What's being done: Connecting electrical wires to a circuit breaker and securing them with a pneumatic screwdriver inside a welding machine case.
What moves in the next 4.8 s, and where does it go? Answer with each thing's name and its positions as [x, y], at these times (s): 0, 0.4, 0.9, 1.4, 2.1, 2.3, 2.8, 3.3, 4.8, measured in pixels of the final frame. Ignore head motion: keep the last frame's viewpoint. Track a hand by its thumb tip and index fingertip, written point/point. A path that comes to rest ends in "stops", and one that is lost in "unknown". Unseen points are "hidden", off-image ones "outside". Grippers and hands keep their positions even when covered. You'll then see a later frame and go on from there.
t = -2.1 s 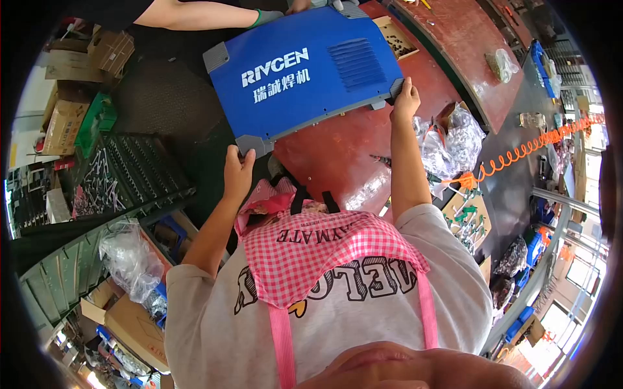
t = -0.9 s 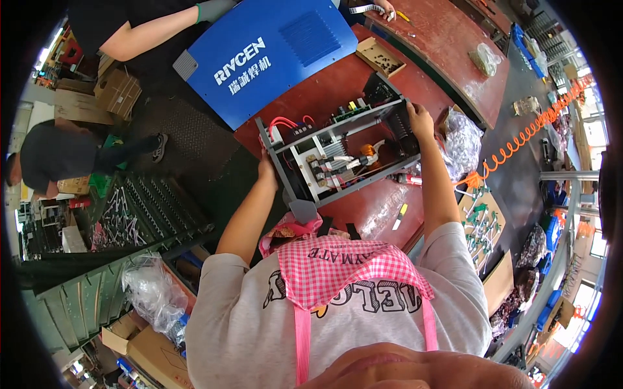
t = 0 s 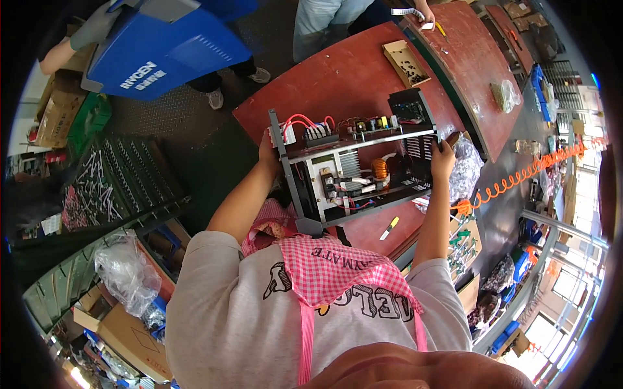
grey welding machine chassis: [355, 160] [362, 149] [384, 127] [383, 124] [379, 158] [393, 174] [415, 113] [410, 136] [379, 141]
left hand: [266, 127]/[283, 124] [258, 116]/[278, 113] [295, 99]/[311, 100] [302, 108]/[311, 105] [334, 98]/[355, 114] [357, 122]/[383, 133] [371, 40]/[383, 39] [376, 70]/[386, 57] [185, 44]/[187, 49]
right hand: [433, 141]/[437, 141] [442, 140]/[442, 139] [441, 130]/[448, 128] [402, 183]/[408, 173] [456, 185]/[444, 183] [501, 141]/[484, 138] [502, 76]/[487, 77] [490, 181]/[481, 177] [232, 36]/[232, 43]

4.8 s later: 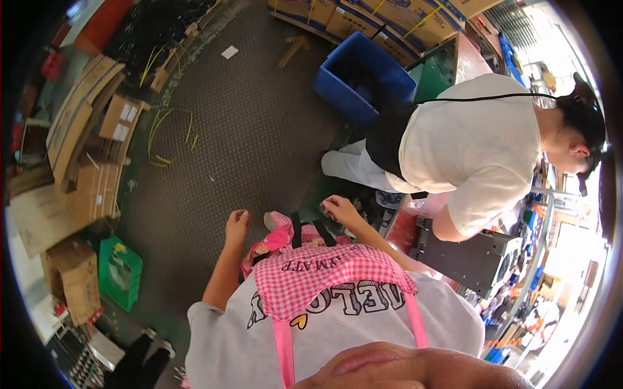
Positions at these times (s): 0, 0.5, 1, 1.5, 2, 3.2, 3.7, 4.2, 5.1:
black power cable with stripped ends: hidden hidden hidden hidden hidden [318, 33] [331, 25] [367, 62] [374, 322]
left hand: [247, 211]/[246, 211] [233, 172]/[229, 176] [241, 122]/[234, 125] [260, 116]/[259, 115] [262, 115]/[257, 116] [312, 15]/[321, 22] outside/[366, 11] [327, 50]/[325, 63] [470, 298]/[452, 319]
right hand: [324, 202]/[322, 206] [309, 142]/[310, 148] [341, 112]/[340, 116] [346, 104]/[346, 108] [327, 103]/[332, 101] [337, 53]/[336, 62] [328, 62]/[328, 66] [407, 79]/[411, 76] [313, 273]/[312, 263]

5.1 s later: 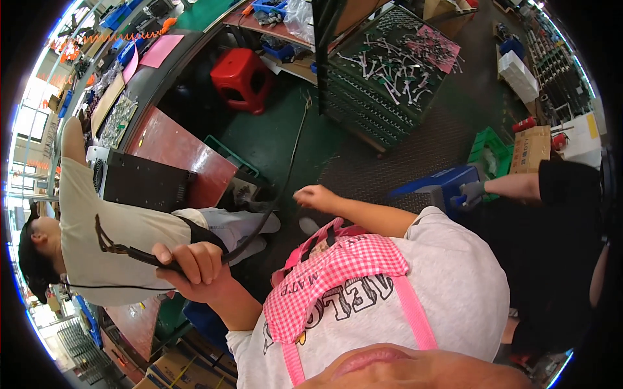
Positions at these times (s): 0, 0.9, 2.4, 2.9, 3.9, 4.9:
black power cable with stripped ends: [243, 245] [243, 98] [189, 64] [171, 76] [133, 138] [170, 109]
left hand: [155, 276]/[165, 257] [118, 167]/[130, 156] [191, 79]/[206, 78] [174, 78]/[181, 76] [133, 136]/[141, 130] [171, 106]/[173, 114]
right hand: [294, 197]/[294, 199] [259, 57]/[254, 63] [189, 40]/[184, 44] [162, 71]/[160, 75] [123, 143]/[126, 146] [167, 113]/[164, 119]

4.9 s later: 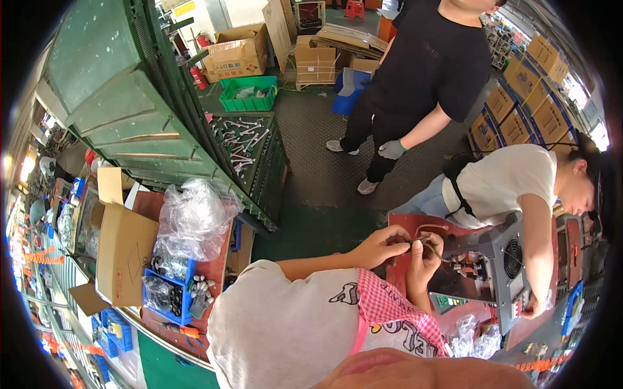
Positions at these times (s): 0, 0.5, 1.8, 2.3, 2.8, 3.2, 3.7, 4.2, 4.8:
black power cable with stripped ends: [409, 247] [368, 235] [418, 269] [408, 261] [404, 267] [401, 286] [384, 281] [379, 261] [373, 249]
left hand: [407, 246]/[409, 243] [369, 236]/[364, 235] [425, 268]/[422, 267] [411, 268]/[403, 269] [408, 270]/[402, 265] [403, 284]/[404, 287] [395, 264]/[396, 267] [394, 239]/[392, 245] [387, 230]/[386, 233]
right hand: [416, 241]/[422, 239] [378, 235]/[375, 230] [436, 250]/[434, 248] [420, 249]/[415, 246] [442, 252]/[432, 250] [429, 255]/[417, 255] [432, 270]/[418, 263] [560, 250]/[569, 250] [518, 172]/[518, 163]

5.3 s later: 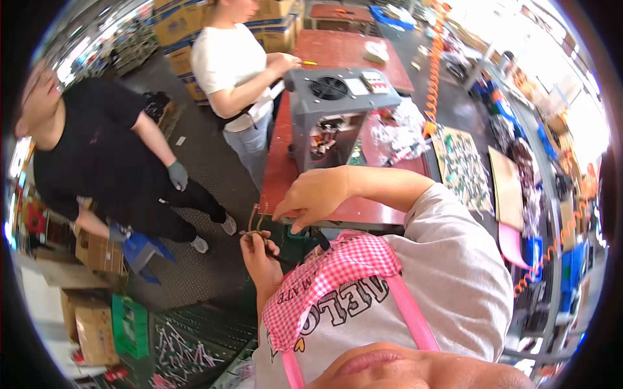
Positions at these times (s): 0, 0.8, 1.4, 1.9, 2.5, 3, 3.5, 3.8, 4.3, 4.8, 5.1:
black power cable with stripped ends: [273, 256] [281, 182] [351, 72] [360, 109] [359, 115] [385, 118] [400, 120] [397, 122] [396, 113] [332, 145] [297, 209]
left hand: [253, 233]/[258, 233] [282, 170]/[284, 173] [363, 73]/[357, 73] [368, 83]/[362, 86] [351, 79]/[354, 80] [375, 90]/[371, 77] [389, 89]/[381, 77] [384, 91]/[359, 77] [390, 103]/[388, 104] [248, 66]/[263, 57] [80, 285]/[93, 291]
right hand: [297, 230]/[278, 216] [372, 185]/[369, 185] [382, 167]/[387, 174] [383, 171]/[388, 176] [388, 178]/[387, 181] [388, 116]/[388, 111] [389, 106]/[391, 102] [388, 103]/[389, 102] [398, 85]/[398, 86] [364, 184]/[356, 186] [372, 198]/[371, 197]

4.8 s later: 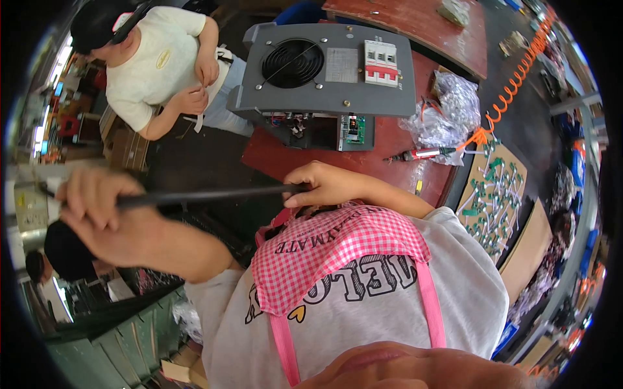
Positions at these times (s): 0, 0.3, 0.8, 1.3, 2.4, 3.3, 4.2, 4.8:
black power cable with stripped ends: [200, 195] [230, 200] [327, 223] [279, 196] [309, 199] [273, 214] [273, 220] [357, 214]
left hand: [62, 212]/[64, 198] [76, 243]/[83, 247] [156, 181]/[162, 181] [259, 178]/[280, 173] [309, 187]/[307, 181] [278, 215]/[276, 208] [280, 204]/[279, 196] [362, 188]/[359, 183]
right hand: [294, 206]/[289, 201] [346, 195]/[348, 192] [359, 206]/[352, 194] [276, 233]/[265, 226] [334, 169]/[331, 166] [280, 198]/[286, 190] [287, 191]/[296, 185] [378, 168]/[380, 163]

